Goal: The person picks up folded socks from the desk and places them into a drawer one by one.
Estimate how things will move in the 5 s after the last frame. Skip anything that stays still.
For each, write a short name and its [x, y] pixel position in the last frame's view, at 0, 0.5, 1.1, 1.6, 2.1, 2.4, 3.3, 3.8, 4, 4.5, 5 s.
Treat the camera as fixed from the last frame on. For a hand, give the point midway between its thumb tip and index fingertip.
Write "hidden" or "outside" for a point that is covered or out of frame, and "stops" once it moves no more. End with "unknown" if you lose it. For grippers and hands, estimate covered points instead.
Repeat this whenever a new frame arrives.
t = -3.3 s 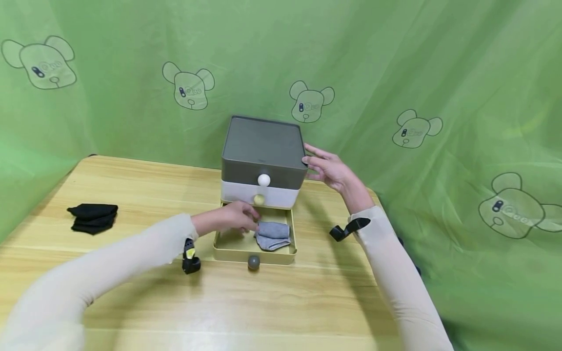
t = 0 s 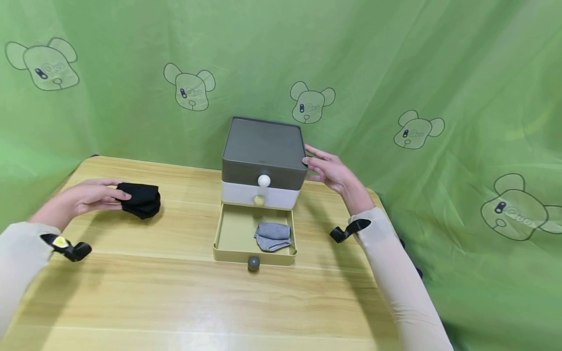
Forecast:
folded black socks: [140, 199] [184, 197] [230, 212] [235, 217] [237, 225] [239, 227] [238, 229] [239, 232] stops
left hand: [141, 190] [188, 187] [237, 203] [245, 209] [248, 216] [249, 219] stops

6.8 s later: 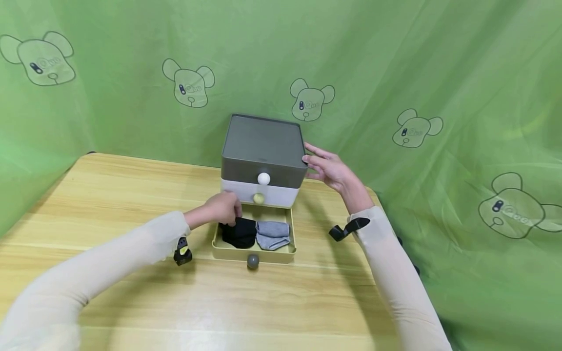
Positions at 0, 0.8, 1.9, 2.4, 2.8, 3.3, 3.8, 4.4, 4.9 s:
folded gray socks: [272, 235] [272, 235] [272, 235] [272, 235] [272, 235] [274, 227] [274, 223] [273, 217] [273, 214]
folded black socks: [238, 232] [238, 231] [238, 231] [238, 231] [238, 231] [238, 224] [240, 219] [240, 214] [241, 211]
yellow drawer with gray knob: [255, 235] [255, 235] [255, 235] [255, 234] [254, 235] [256, 229] [256, 225] [256, 221] [256, 218]
left hand: [249, 220] [253, 212] [268, 265] [267, 268] [266, 265] [269, 257] [270, 252] [269, 242] [270, 236]

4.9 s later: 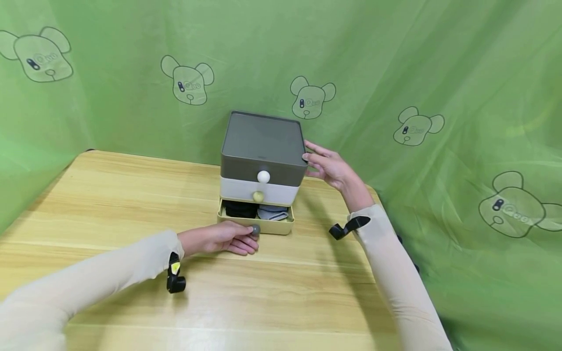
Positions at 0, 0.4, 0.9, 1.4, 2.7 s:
left hand: [269, 234] [269, 231] [269, 224] [269, 218] unknown

